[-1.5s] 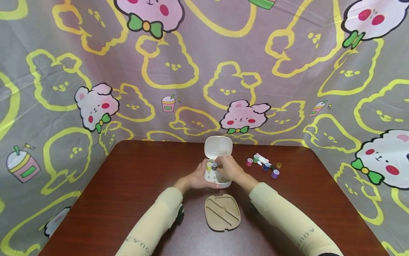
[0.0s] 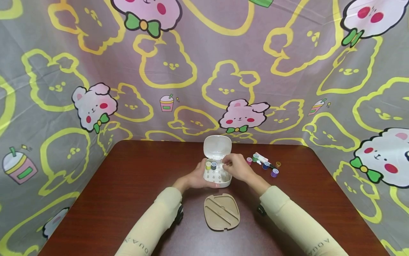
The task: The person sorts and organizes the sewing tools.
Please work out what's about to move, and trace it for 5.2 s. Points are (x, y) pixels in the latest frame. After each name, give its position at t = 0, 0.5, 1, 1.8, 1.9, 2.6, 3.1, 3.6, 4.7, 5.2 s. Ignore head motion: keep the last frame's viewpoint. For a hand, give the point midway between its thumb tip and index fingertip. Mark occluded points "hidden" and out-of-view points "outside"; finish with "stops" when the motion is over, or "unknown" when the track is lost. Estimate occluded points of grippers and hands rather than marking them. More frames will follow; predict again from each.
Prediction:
right hand: (223, 165) (225, 165) (226, 165) (234, 165) (235, 164) (243, 163) stops

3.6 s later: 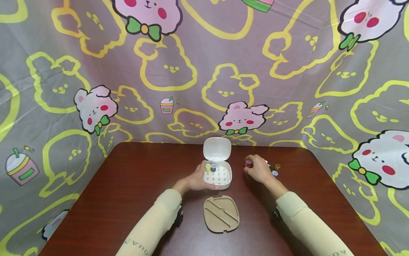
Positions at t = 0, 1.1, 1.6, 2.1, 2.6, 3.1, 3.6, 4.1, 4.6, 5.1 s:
pink thread spool: (248, 164) (247, 164) (246, 164) (244, 165) (243, 165) (242, 166) (241, 167) (240, 167) (238, 167) (236, 166)
right hand: (246, 164) (245, 163) (245, 164) (243, 164) (242, 164) (241, 165) (240, 165) (239, 164) (237, 163) (235, 163)

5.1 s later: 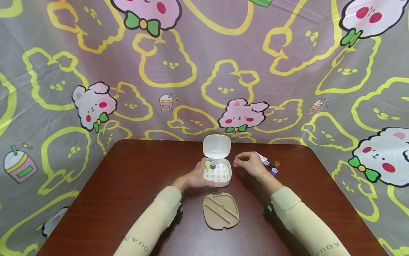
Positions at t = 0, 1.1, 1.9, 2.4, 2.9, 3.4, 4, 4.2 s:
pink thread spool: (236, 164) (230, 163) (225, 163) (224, 163) (222, 163) stops
right hand: (235, 160) (229, 160) (224, 160) (222, 161) (220, 161) (219, 163) stops

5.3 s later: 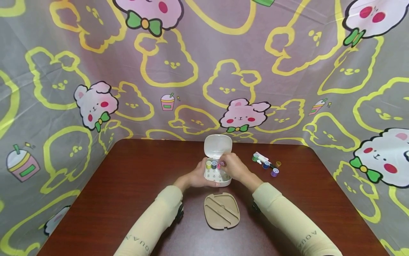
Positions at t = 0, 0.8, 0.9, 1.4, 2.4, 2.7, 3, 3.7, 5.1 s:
right hand: (219, 166) (218, 166) (219, 166) (219, 166) (222, 166) (223, 165) (225, 165) (231, 167) (249, 165)

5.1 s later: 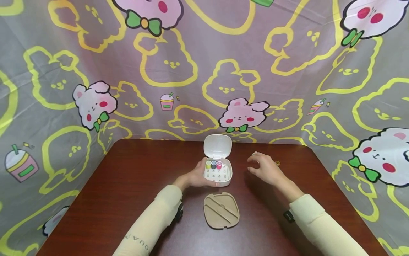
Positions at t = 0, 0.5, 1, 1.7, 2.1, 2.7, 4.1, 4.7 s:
purple thread spool: hidden hidden hidden (274, 172) (273, 172) (273, 172) (262, 171) (258, 171)
right hand: (248, 165) (261, 164) (268, 166) (273, 168) (273, 170) (273, 171) (262, 168) (258, 168)

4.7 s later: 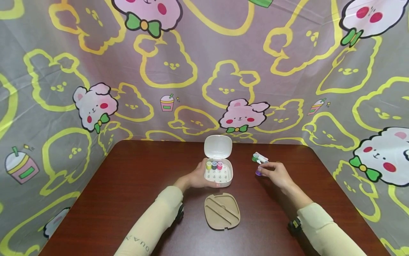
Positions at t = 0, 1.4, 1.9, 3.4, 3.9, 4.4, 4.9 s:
purple thread spool: (259, 171) (247, 168) (244, 167) (235, 168) (232, 168) (228, 167) (224, 167)
right hand: (259, 169) (248, 164) (244, 165) (234, 166) (231, 166) (228, 166) (222, 165)

